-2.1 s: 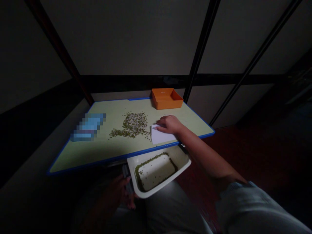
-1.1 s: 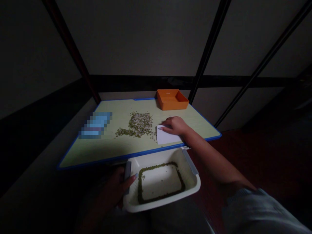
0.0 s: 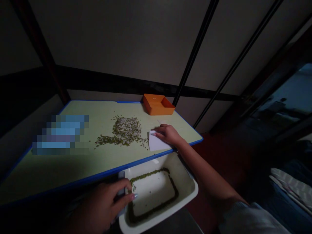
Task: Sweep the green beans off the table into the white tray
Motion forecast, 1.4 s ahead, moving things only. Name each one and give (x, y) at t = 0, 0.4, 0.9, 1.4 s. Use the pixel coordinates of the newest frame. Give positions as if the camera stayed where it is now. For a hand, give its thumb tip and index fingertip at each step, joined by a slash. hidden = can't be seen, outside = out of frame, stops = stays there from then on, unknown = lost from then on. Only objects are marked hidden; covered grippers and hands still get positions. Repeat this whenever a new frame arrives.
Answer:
left hand: (135, 194)/(131, 200) (133, 195)/(130, 195) (132, 197)/(123, 203) (131, 196)/(124, 203)
right hand: (153, 134)/(151, 131) (152, 141)/(150, 131) stops

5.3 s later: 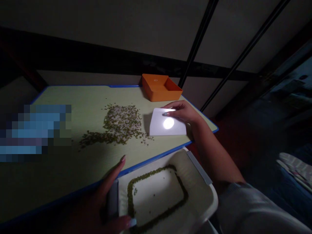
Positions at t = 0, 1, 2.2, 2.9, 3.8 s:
white scraper card: (168, 122) (170, 125) (172, 133) (170, 128) (167, 134)
left hand: (126, 213)/(119, 164) (117, 211)/(114, 165) (120, 210)/(114, 166) stops
right hand: (164, 116)/(162, 110) (166, 118)/(163, 112) (167, 127)/(172, 122) (165, 123)/(176, 116) (162, 128)/(167, 123)

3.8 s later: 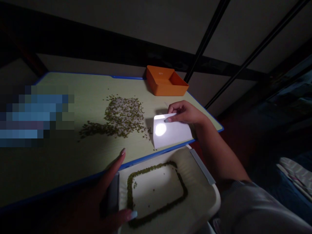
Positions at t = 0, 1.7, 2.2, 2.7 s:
white scraper card: (171, 130) (164, 132) (173, 128) (156, 166)
left hand: (120, 202)/(114, 157) (127, 202)/(123, 154) (130, 197)/(124, 153) unknown
right hand: (166, 123)/(171, 118) (160, 126)/(170, 120) (175, 121)/(187, 122) (175, 178)/(161, 170)

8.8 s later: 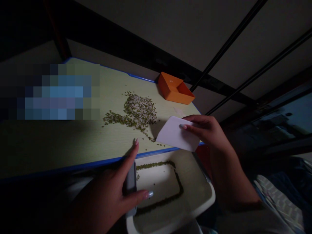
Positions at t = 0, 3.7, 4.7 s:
white scraper card: (177, 133) (159, 129) (155, 134)
left hand: (140, 185)/(134, 144) (141, 187)/(131, 144) (141, 190)/(122, 145)
right hand: (181, 127)/(179, 123) (162, 122)/(161, 119) (157, 124)/(153, 123)

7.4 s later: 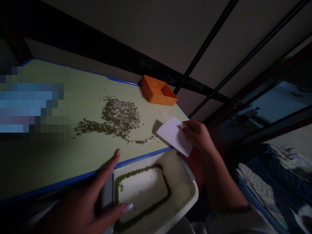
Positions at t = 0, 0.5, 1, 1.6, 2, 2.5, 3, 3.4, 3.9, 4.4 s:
white scraper card: (175, 135) (178, 141) (173, 143) (166, 139) (150, 147) (153, 143) (169, 143) (166, 141) stops
right hand: (179, 127)/(179, 127) (182, 133)/(182, 132) (175, 134)/(172, 132) (175, 138)/(176, 141) (166, 153)/(161, 153) (167, 147)/(163, 149) (176, 138)/(175, 140) (171, 134)/(172, 135) (170, 133)/(171, 135) (169, 134)/(169, 136)

